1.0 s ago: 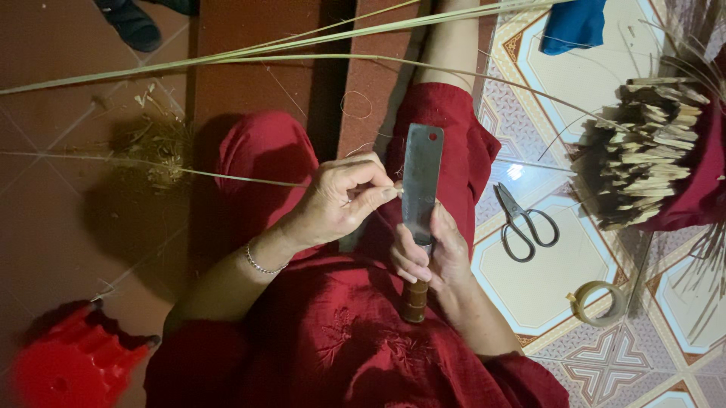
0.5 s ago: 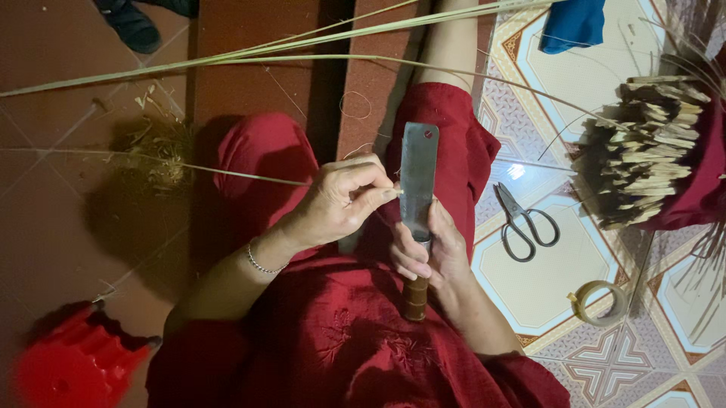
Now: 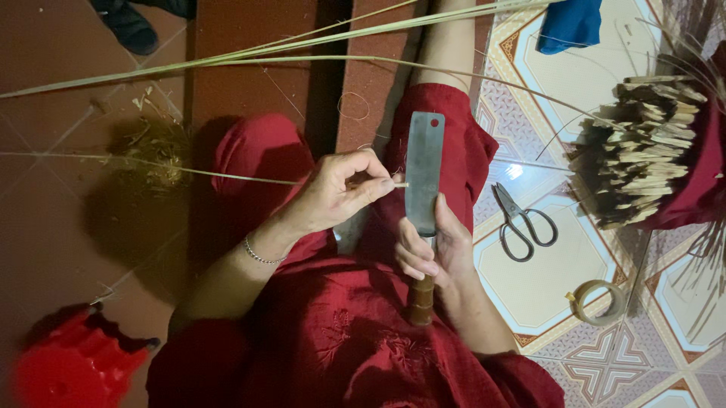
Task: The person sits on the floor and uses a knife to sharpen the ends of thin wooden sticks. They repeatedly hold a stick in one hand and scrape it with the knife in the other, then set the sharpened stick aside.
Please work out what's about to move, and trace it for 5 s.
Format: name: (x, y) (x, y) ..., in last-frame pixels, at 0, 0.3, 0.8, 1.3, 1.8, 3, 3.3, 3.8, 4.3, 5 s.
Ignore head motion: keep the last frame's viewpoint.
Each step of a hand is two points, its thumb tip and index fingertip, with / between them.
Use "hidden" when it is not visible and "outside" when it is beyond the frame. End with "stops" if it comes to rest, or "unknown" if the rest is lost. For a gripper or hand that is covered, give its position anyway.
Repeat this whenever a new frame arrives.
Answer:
cleaver knife with wooden handle: (422, 204) (424, 206) (417, 201) (413, 198) (417, 196) (415, 188) (426, 193) (430, 189) (427, 195) (464, 184)
thin bamboo strip: (233, 177) (232, 174) (232, 174) (233, 175) (227, 176) (235, 180) (238, 184) (238, 179) (240, 172) (258, 168)
left hand: (389, 186)/(383, 185) (392, 183)/(381, 183) (392, 182)/(381, 183) (391, 180)/(381, 181) (387, 176)/(387, 174) (391, 172)/(387, 177) (392, 191)/(391, 187) (401, 193)/(398, 174) (408, 199)/(406, 195) (389, 175)/(391, 171)
right hand: (445, 192)/(403, 195) (445, 193)/(402, 182) (439, 186)/(401, 191) (435, 186)/(401, 194) (441, 184)/(398, 181) (438, 172)/(401, 188) (447, 180)/(411, 185) (457, 179)/(412, 181) (453, 182)/(415, 197) (495, 179)/(437, 158)

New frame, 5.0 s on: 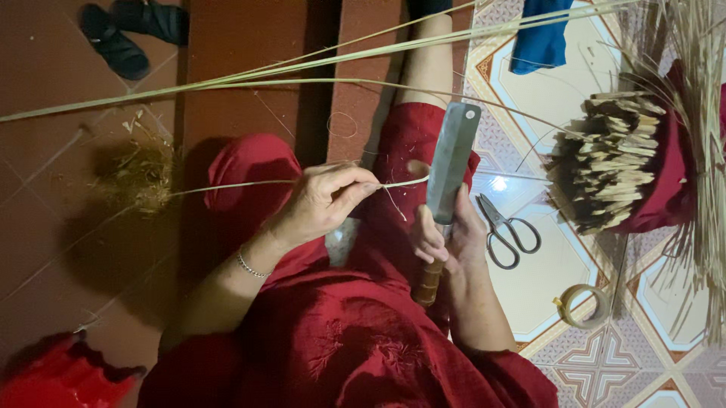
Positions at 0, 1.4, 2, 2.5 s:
cleaver knife with wooden handle: (444, 193) (523, 241) (466, 168) (499, 225)
thin bamboo strip: (250, 184) (272, 223) (246, 208) (250, 206)
left hand: (373, 187)/(374, 183) (407, 337)/(402, 317) (353, 258)/(358, 257) (349, 223)/(349, 212)
right hand: (471, 187)/(418, 170) (538, 278)/(461, 283) (496, 158)/(447, 154) (511, 221)/(438, 185)

